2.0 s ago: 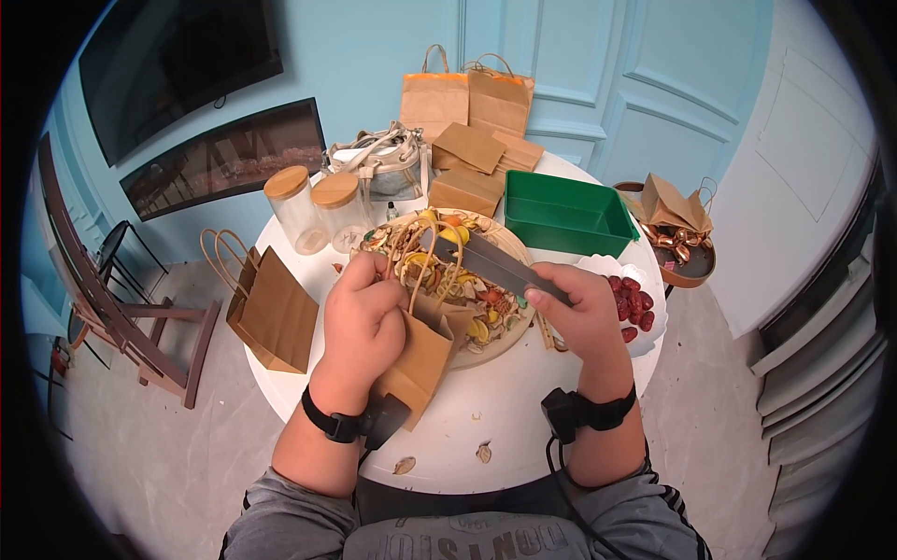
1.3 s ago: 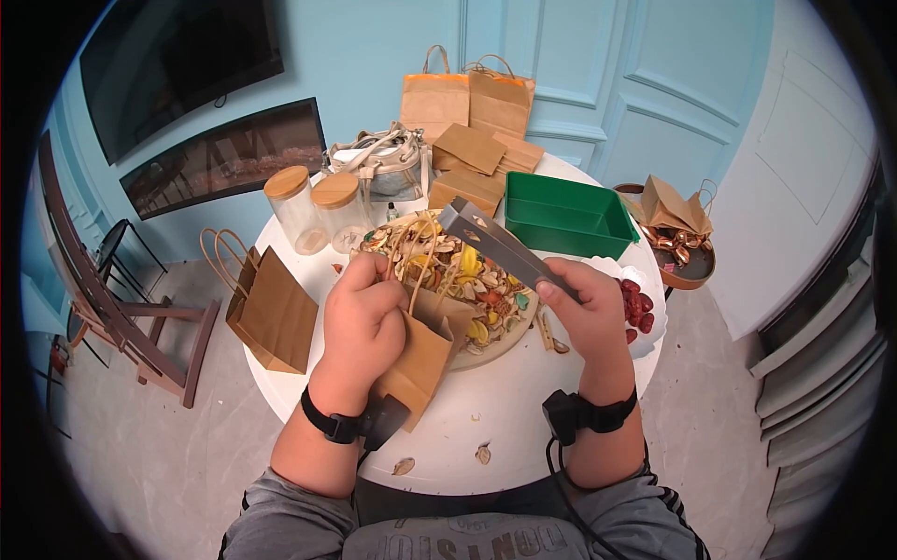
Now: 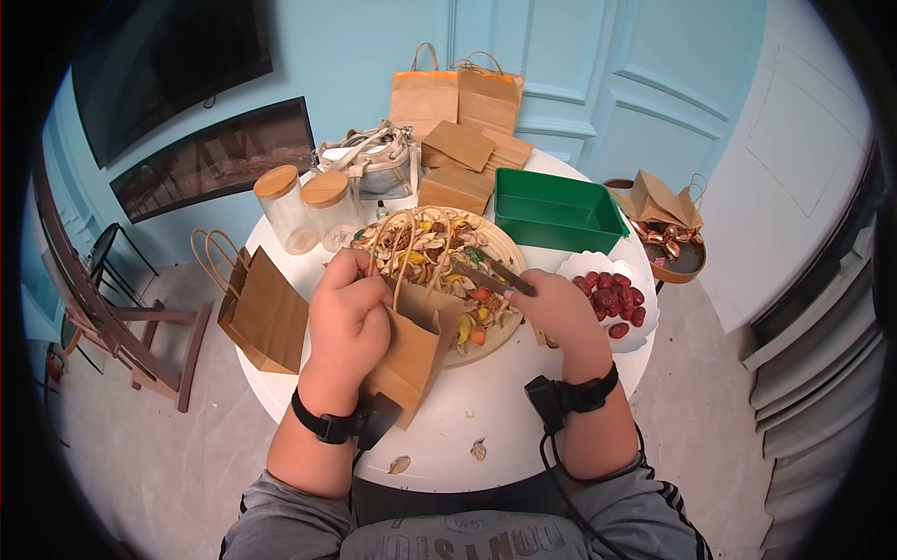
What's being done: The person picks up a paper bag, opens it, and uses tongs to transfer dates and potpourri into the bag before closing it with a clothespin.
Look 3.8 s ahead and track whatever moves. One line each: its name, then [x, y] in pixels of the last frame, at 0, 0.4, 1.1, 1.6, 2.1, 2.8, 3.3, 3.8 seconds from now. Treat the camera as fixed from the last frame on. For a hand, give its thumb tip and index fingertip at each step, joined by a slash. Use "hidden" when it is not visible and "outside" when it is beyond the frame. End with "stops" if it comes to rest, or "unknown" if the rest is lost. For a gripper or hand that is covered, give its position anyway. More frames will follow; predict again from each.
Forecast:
metal tongs: [495, 276] [490, 273] [492, 265] [484, 259] [479, 273] [479, 264] [482, 280] [490, 290]
right hand: [513, 291]/[525, 293] [508, 292]/[521, 291] [509, 283]/[518, 282] [507, 282]/[514, 277] [500, 295]/[508, 289] [505, 286]/[510, 283] [502, 298]/[517, 298] [513, 308]/[522, 296]

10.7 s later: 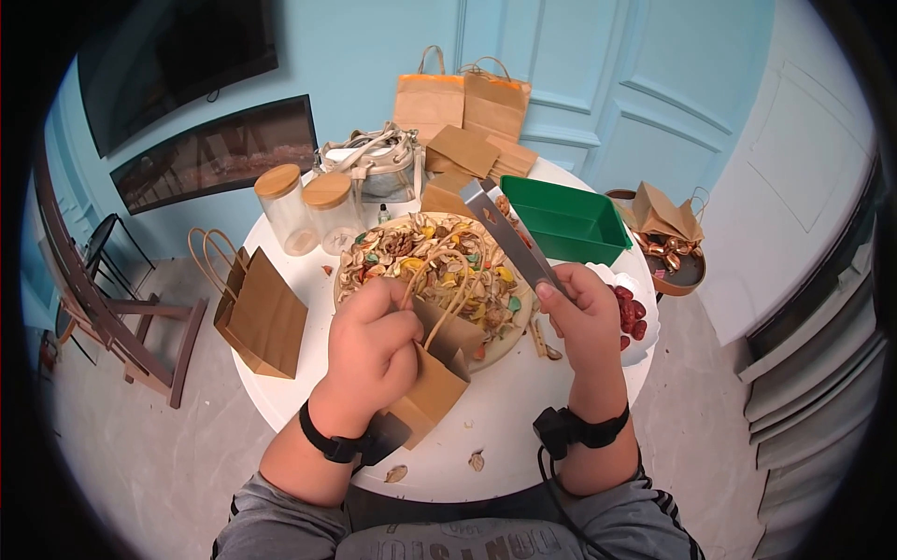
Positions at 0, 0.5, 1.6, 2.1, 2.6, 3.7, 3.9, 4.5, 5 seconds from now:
metal tongs: [512, 238] [473, 300] [518, 273] [493, 308] [492, 306] [493, 274] [507, 252] [481, 322] [479, 307]
right hand: [538, 286]/[539, 282] [501, 337]/[512, 315] [532, 284]/[549, 288] [500, 320]/[517, 317] [503, 319]/[519, 317] [513, 297]/[528, 298] [529, 289]/[539, 288] [513, 346]/[523, 333] [512, 341]/[521, 320]

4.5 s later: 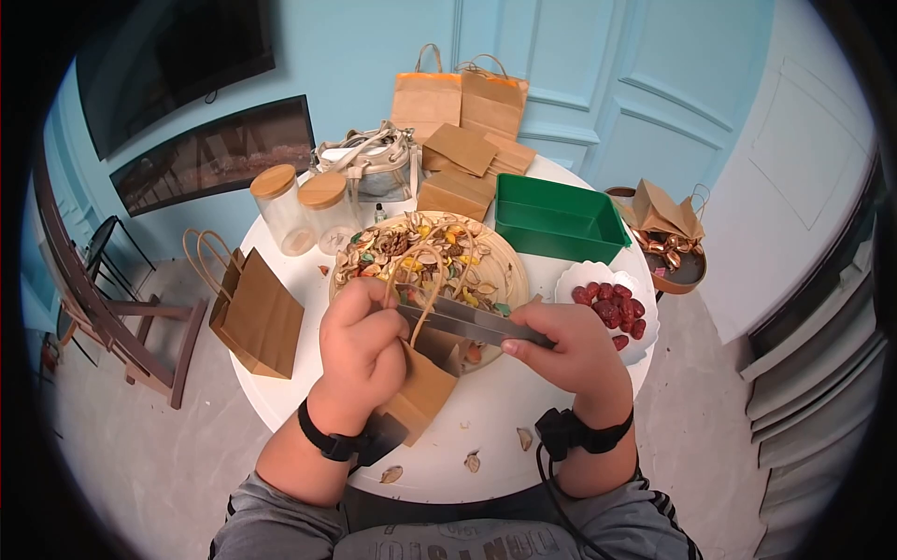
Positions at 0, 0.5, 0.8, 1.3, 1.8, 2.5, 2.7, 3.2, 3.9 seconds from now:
small brown paper bag: [425, 375] [425, 374] [415, 366] [411, 363] [413, 366] [418, 369] stops
metal tongs: [474, 322] [471, 307] [541, 228] [490, 334] [484, 289] [476, 298] [490, 284] [475, 307] [480, 302]
left hand: [386, 328]/[401, 331] [385, 330]/[402, 332] [369, 326]/[385, 328] [356, 332]/[373, 334] [362, 337]/[379, 340] [365, 336]/[382, 344] stops
right hand: [506, 347]/[516, 333] [505, 341]/[515, 320] [555, 275]/[563, 264] [500, 352]/[504, 326] [508, 313]/[520, 299] [500, 320]/[514, 303] [509, 305]/[523, 294] [486, 332]/[492, 308] [487, 316]/[499, 308]

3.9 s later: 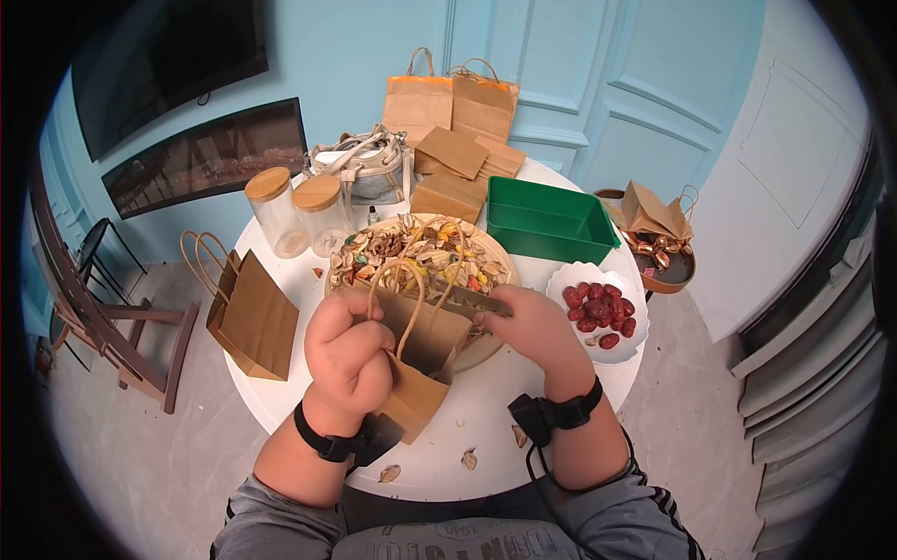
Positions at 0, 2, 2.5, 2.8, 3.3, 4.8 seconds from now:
metal tongs: [474, 302] [486, 288] [491, 271] [499, 251] [475, 305] [475, 311]
left hand: [370, 336]/[384, 341] [377, 338]/[387, 341] [380, 339]/[390, 341] [383, 341]/[393, 343] stops
right hand: [481, 316]/[492, 308] [502, 302]/[516, 304] [513, 291]/[524, 294] [524, 284]/[531, 286] [502, 328]/[511, 310] [490, 322]/[506, 318]

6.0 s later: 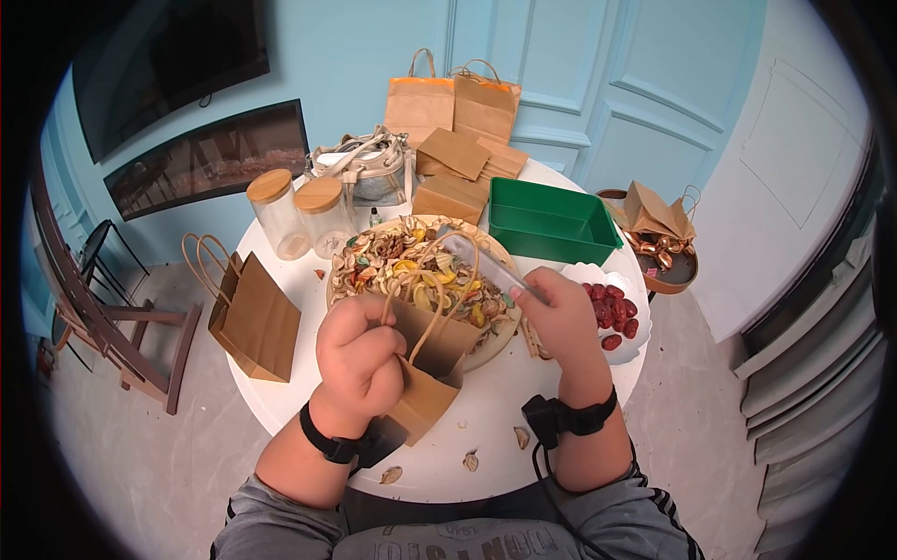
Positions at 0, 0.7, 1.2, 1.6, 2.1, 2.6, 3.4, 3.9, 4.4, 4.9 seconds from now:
metal tongs: [493, 272] [477, 302] [504, 284] [486, 315] [500, 272] [487, 310] [480, 303] [483, 283] [516, 247] [466, 313]
right hand: [513, 294]/[525, 295] [508, 328]/[516, 309] [517, 297]/[538, 301] [488, 326]/[504, 317] [513, 292]/[532, 296] [493, 318]/[509, 316] [492, 315]/[510, 315] [505, 301]/[518, 305] [538, 282]/[548, 286] [506, 346]/[517, 329]

